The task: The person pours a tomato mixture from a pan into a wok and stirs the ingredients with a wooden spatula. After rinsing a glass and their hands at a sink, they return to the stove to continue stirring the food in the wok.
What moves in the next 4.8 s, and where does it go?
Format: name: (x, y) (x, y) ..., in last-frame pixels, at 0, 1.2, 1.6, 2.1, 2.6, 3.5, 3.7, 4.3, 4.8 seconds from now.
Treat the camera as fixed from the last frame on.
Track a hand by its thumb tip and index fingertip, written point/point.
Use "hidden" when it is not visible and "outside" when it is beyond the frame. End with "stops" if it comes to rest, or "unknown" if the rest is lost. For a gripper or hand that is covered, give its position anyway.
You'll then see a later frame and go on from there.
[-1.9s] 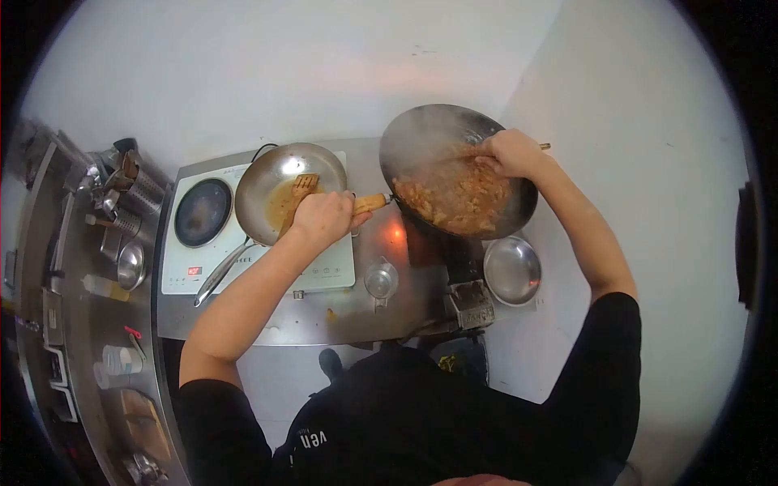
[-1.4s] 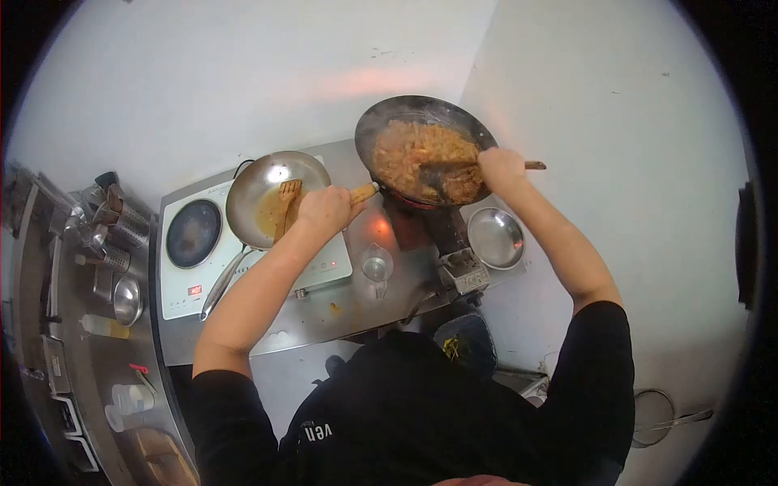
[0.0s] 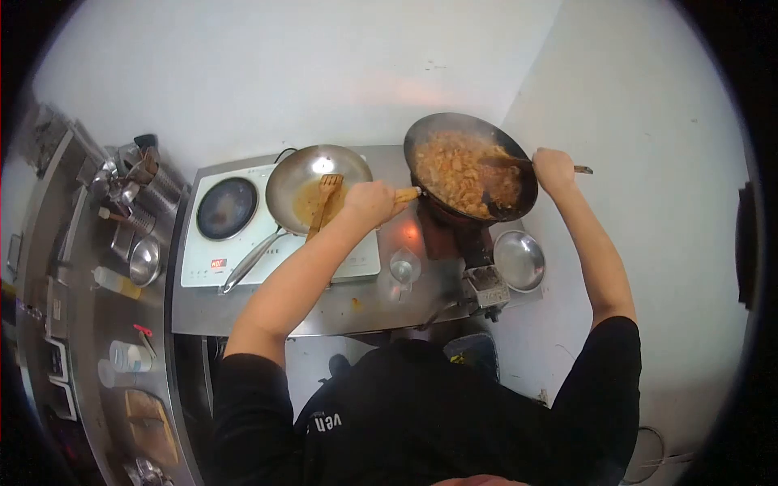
dark wooden spatula: (532, 165) (561, 188) (496, 142) (533, 173) (513, 156) (518, 180) (513, 197) (533, 179) (544, 202)
left hand: (407, 204)/(381, 199) (409, 208)/(381, 199) (413, 201)/(382, 197) (415, 206)/(387, 205) (410, 203)/(383, 199) (393, 204)/(381, 190) (391, 210)/(379, 197) (401, 211)/(380, 194) (399, 203)/(380, 190)
right hand: (541, 157)/(543, 160) (567, 176)/(567, 178) (504, 142)/(506, 140) (547, 174)/(549, 173) (518, 161)/(519, 162) (519, 173)/(520, 174) (519, 188)/(523, 191) (540, 178)/(541, 180) (555, 195)/(555, 199)

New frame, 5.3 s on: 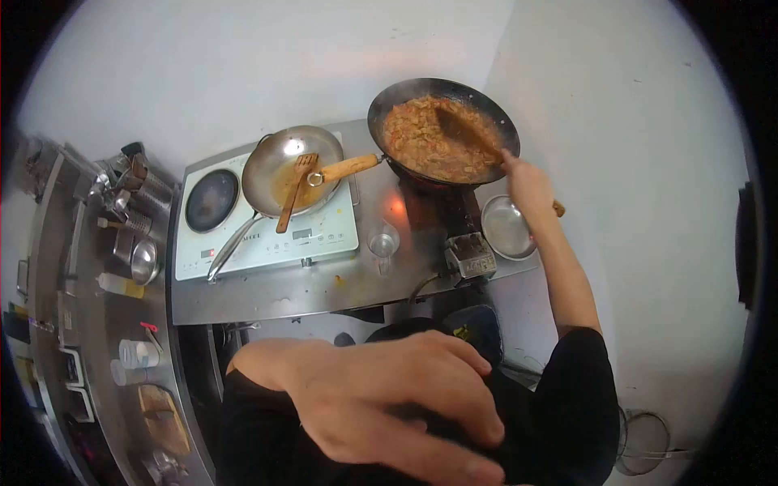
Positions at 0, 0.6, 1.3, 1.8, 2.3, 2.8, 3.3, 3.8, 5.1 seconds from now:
dark wooden spatula: (498, 157) (507, 120) (478, 120) (487, 136) (480, 159) (526, 156) (487, 107) (510, 139) (475, 109)
left hand: (445, 429)/(465, 447) (357, 174)/(336, 154) (365, 174)/(336, 175) stops
right hand: (516, 166)/(507, 151) (507, 118)/(512, 118) (495, 118)/(492, 114) (498, 134)/(499, 136) (485, 152)/(491, 153) (535, 146)/(537, 149) (497, 105)/(499, 107) (512, 133)/(514, 134) (469, 110)/(474, 108)

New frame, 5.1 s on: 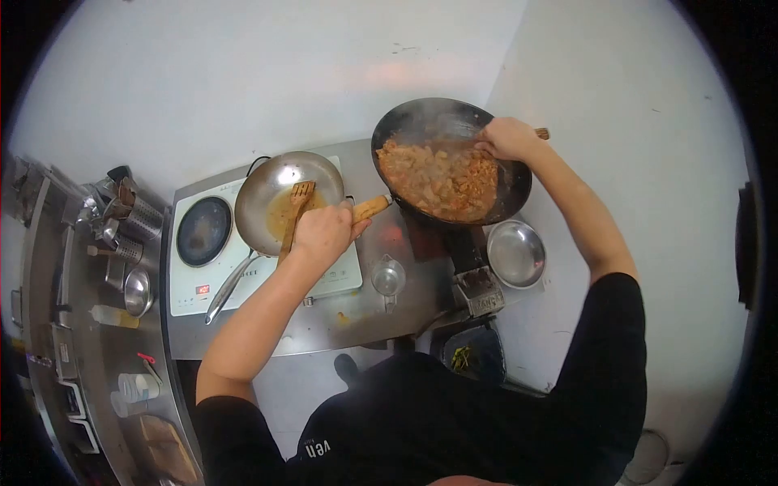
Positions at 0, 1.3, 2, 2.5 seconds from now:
black wok with wooden handle: (451, 162) (445, 167) (459, 166) (472, 168)
dark wooden spatula: (489, 140) (490, 198) (529, 179) (526, 209)
right hand: (482, 141)/(487, 139) (499, 202)/(502, 203) (540, 178)/(540, 180) (538, 222)/(533, 202)

